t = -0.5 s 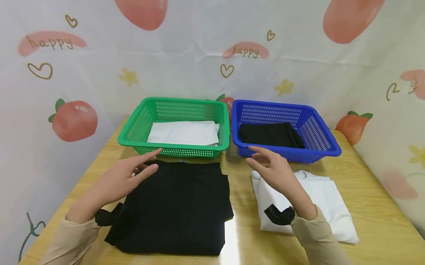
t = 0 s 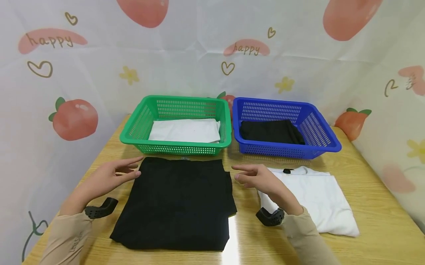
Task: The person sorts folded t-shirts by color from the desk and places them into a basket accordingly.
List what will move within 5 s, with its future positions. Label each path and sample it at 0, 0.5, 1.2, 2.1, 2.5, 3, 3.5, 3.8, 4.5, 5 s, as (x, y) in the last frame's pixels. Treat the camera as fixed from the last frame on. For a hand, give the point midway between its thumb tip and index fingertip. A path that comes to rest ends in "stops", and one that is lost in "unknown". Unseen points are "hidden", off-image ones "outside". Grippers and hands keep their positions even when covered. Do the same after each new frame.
large folded black t-shirt: (180, 202) (180, 202) (179, 203) (179, 202) (182, 202) (209, 186) (240, 155) (260, 138) (285, 116) (284, 124)
left hand: (137, 167) (138, 177) (143, 181) (143, 181) (144, 177) (156, 162) (190, 135) (210, 116) (244, 92) (248, 103)
right hand: (233, 172) (225, 180) (219, 186) (218, 186) (221, 181) (254, 158) (285, 131) (303, 115) (320, 95) (311, 108)

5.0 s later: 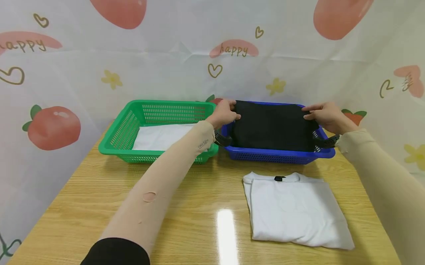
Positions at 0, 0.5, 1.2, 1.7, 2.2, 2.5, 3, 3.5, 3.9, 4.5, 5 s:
folded white t-shirt with black tag: (296, 210) (296, 210) (296, 210) (296, 210) (296, 210) (297, 211) (297, 210) (295, 211) (280, 208) (243, 188) (204, 144)
left hand: (237, 107) (248, 111) (243, 174) (248, 191) (248, 191) (257, 194) (263, 195) (260, 198) (245, 191) (202, 172) (160, 133)
right hand: (303, 111) (303, 116) (324, 155) (330, 179) (332, 191) (331, 195) (326, 197) (323, 196) (312, 192) (284, 176) (245, 129)

